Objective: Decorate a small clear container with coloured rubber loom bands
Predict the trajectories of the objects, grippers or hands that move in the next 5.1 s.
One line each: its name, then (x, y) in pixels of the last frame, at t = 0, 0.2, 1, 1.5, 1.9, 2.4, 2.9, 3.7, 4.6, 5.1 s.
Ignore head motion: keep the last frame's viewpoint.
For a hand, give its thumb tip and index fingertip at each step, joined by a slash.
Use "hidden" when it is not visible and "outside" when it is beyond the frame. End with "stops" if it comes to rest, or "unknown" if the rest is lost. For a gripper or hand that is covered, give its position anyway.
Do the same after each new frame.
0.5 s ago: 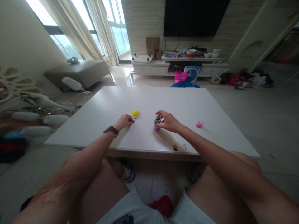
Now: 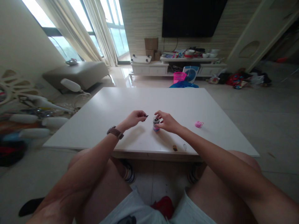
bunch of black loom bands: (146, 116) (153, 114) (156, 119) (156, 121) (156, 121) hidden hidden hidden hidden hidden
left hand: (147, 119)/(146, 118) (152, 116)/(152, 115) (156, 119)/(158, 119) (157, 120)/(158, 121) (157, 120)/(157, 122) (158, 124)/(156, 125) (157, 124)/(155, 127) (155, 124)/(152, 118) (158, 124)/(159, 114) (130, 116)/(129, 114)
right hand: (157, 125)/(154, 117) (156, 126)/(153, 117) (156, 125)/(154, 117) (156, 125)/(154, 117) (155, 126)/(154, 117) (155, 126)/(154, 118) (155, 127)/(153, 119) (161, 122)/(159, 125) (155, 116)/(155, 116) (155, 119)/(156, 116)

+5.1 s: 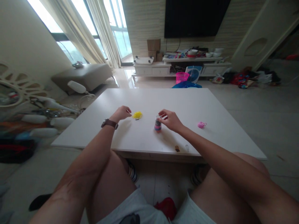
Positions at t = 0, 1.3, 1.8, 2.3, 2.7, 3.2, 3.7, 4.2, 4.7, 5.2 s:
small clear bottle with coloured loom bands: (158, 125) (158, 125) (158, 125) (158, 126) (158, 125) (157, 124) (162, 121) (162, 121) (162, 123) (160, 124)
bunch of yellow loom bands: (138, 115) (138, 115) (138, 115) (139, 114) (139, 113) (141, 111) (153, 118) (155, 119) (156, 121) (155, 122)
left hand: (133, 116)/(132, 114) (157, 119)/(157, 121) (137, 110)/(138, 108) (137, 117)/(139, 114) (138, 113)/(139, 112) (145, 111)/(144, 109) (155, 119)/(157, 118) (156, 119)/(157, 119) (156, 121)/(157, 122) (155, 123)/(155, 121)
right hand: (158, 119)/(158, 116) (155, 122)/(156, 117) (158, 121)/(158, 116) (158, 121)/(158, 116) (158, 121)/(157, 116) (156, 125)/(154, 118) (160, 123)/(158, 118) (159, 123)/(157, 119) (158, 125)/(157, 121) (157, 127)/(156, 122)

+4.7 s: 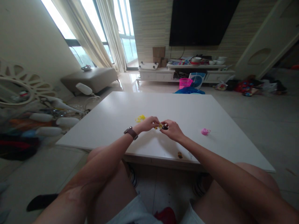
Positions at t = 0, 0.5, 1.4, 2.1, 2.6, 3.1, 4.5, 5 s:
small clear bottle with coloured loom bands: (165, 128) (163, 129) (164, 127) (163, 128) (165, 125) (164, 127) (168, 123) (173, 122)
bunch of yellow loom bands: (160, 126) (159, 127) (161, 127) (162, 128) (164, 126) (163, 128) (168, 124) (173, 121)
left hand: (159, 126)/(160, 127) (158, 128)/(158, 126) (160, 126)/(159, 125) (161, 132)/(163, 124) (160, 124)/(162, 121) (157, 122)/(158, 119) (150, 138)/(151, 138) (142, 119)/(143, 120)
right hand: (161, 130)/(160, 125) (160, 131)/(159, 127) (160, 130)/(160, 126) (159, 130)/(158, 128) (160, 127)/(160, 123) (160, 128)/(160, 123) (163, 124)/(165, 119) (168, 123)/(169, 117)

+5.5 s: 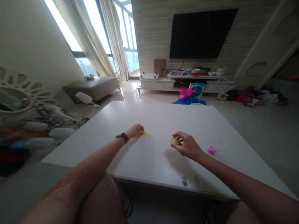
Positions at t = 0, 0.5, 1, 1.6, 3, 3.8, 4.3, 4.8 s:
small clear bottle with coloured loom bands: (176, 143) (176, 145) (174, 147) (174, 147) (175, 154) (175, 153) (174, 149) (175, 149)
bunch of yellow loom bands: (143, 133) (148, 130) (167, 142) (170, 145) (173, 148) (173, 148) (173, 146) (174, 145)
left hand: (143, 134)/(144, 132) (147, 131)/(148, 131) (164, 143)/(166, 142) (164, 144)/(167, 145) (168, 147)/(168, 150) (167, 145)/(167, 145) (166, 138)/(165, 136) (168, 141)/(169, 143)
right hand: (172, 144)/(172, 138) (171, 145)/(170, 140) (169, 148)/(167, 142) (169, 149)/(168, 144) (167, 152)/(167, 146) (167, 150)/(166, 143) (167, 148)/(168, 141) (168, 147)/(169, 140)

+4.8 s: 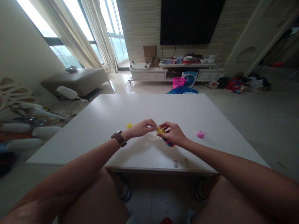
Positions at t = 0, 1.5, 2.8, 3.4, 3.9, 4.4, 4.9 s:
small clear bottle with coloured loom bands: (165, 136) (167, 128) (167, 131) (167, 132) (166, 134) (164, 136) (164, 136)
bunch of yellow loom bands: (129, 126) (129, 126) (129, 126) (131, 126) (139, 124) (156, 133) (157, 133)
left hand: (157, 129)/(158, 131) (153, 137)/(153, 135) (135, 119)/(136, 117) (130, 127)/(132, 127) (140, 125)/(141, 124) (153, 133)/(156, 133) (155, 133)/(157, 133)
right hand: (158, 135)/(158, 128) (162, 131)/(163, 125) (163, 134)/(162, 129) (164, 135)/(163, 129) (162, 136)/(161, 130) (160, 138)/(158, 133) (159, 139)/(158, 133)

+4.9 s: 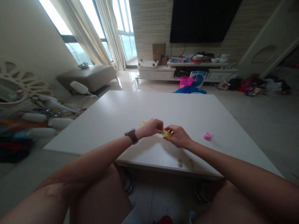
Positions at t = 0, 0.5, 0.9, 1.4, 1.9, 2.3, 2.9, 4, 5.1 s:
left hand: (161, 132)/(163, 131) (163, 132)/(165, 132) (163, 131)/(164, 131) (164, 133)/(163, 129) (164, 130)/(163, 129) (165, 130)/(163, 129) (165, 131)/(162, 130) (165, 125)/(165, 123) (142, 125)/(143, 123)

